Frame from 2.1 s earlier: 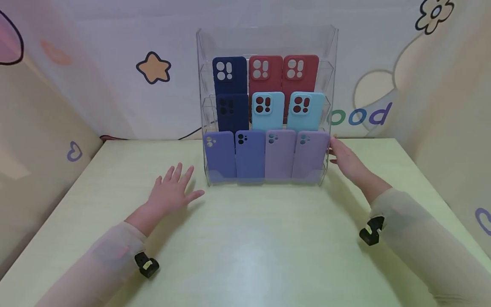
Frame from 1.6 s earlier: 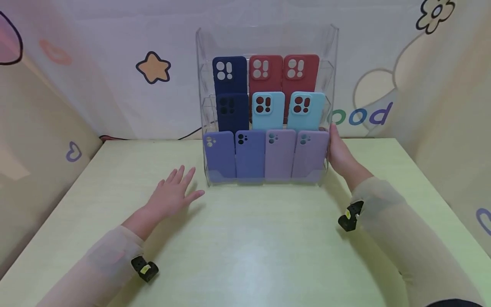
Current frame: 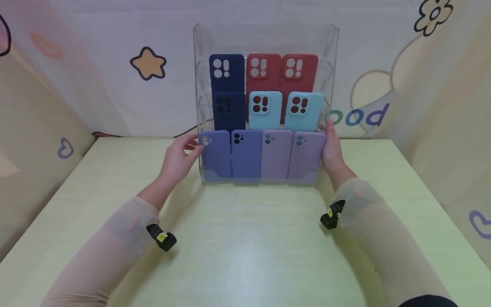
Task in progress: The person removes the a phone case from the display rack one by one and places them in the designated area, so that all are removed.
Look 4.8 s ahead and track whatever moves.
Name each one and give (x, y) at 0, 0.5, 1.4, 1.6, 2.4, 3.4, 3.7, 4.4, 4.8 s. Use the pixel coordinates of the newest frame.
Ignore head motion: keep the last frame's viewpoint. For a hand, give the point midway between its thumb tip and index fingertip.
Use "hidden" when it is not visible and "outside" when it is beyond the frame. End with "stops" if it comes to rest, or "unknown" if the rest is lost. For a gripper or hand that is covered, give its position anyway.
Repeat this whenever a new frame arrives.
blue-violet phone case: (216, 156) (215, 155) (215, 162) (214, 155) (198, 159) (184, 177) (178, 182) (159, 194) (149, 197)
left hand: (207, 142) (209, 139) (210, 159) (210, 156) (193, 145) (179, 159) (174, 163) (156, 171) (149, 175)

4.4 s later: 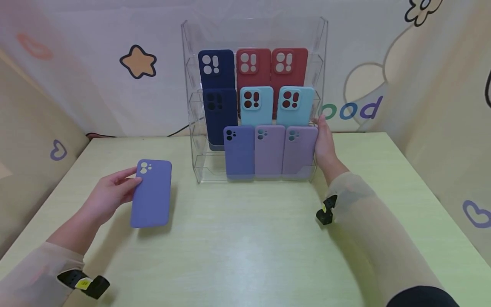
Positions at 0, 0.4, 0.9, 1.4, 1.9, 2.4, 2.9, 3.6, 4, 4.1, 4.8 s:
blue-violet phone case: (152, 193) (142, 196) (126, 204) (120, 207) (111, 210) (109, 213) (108, 214) stops
left hand: (149, 171) (142, 174) (131, 181) (126, 184) (118, 190) (116, 194) (114, 195) (111, 196) (121, 179) (129, 176) (176, 163)

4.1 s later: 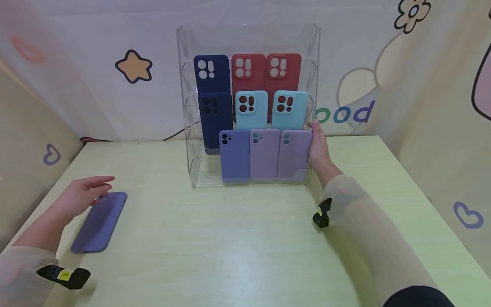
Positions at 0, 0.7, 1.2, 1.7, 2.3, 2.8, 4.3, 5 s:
blue-violet phone case: (235, 156) (235, 156) (235, 156) (235, 156) (235, 156) (235, 156) (225, 151) (221, 173)
left hand: (124, 180) (172, 166) (195, 161) (210, 157) (218, 155) (221, 154) (222, 151) (216, 165)

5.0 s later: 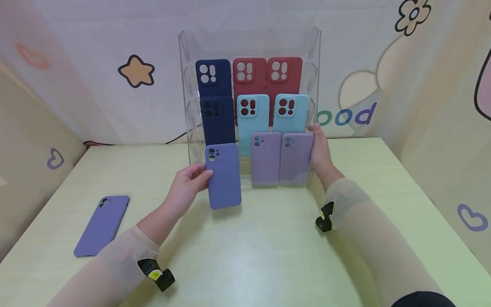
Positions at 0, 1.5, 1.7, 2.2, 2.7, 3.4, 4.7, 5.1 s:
blue-violet phone case: (223, 176) (199, 192) (194, 195) (188, 199) (182, 202) (173, 206) (153, 217) (145, 218)
left hand: (218, 168) (194, 180) (190, 181) (184, 185) (179, 187) (170, 190) (151, 200) (142, 202)

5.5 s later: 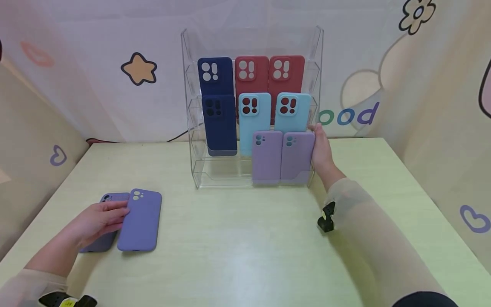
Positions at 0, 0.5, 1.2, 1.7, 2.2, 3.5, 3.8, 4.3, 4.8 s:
left hand: (140, 204) (136, 205) (134, 204) (127, 203) (136, 202) (231, 168) (235, 165) (241, 158) (252, 157)

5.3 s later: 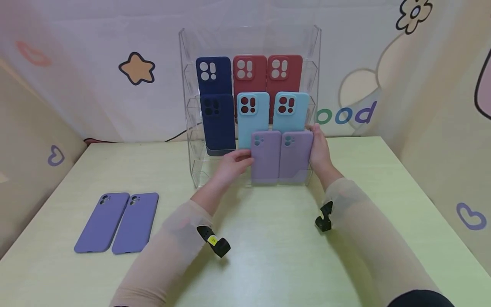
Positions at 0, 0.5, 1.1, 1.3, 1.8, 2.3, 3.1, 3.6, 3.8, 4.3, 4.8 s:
light lilac phone case: (265, 157) (262, 156) (254, 154) (250, 162) (242, 177) (234, 184) (219, 192) (209, 195) (205, 198) (196, 202) (186, 207)
left hand: (256, 155) (254, 151) (245, 149) (242, 156) (235, 166) (228, 172) (214, 178) (205, 182) (202, 183) (195, 186) (187, 191)

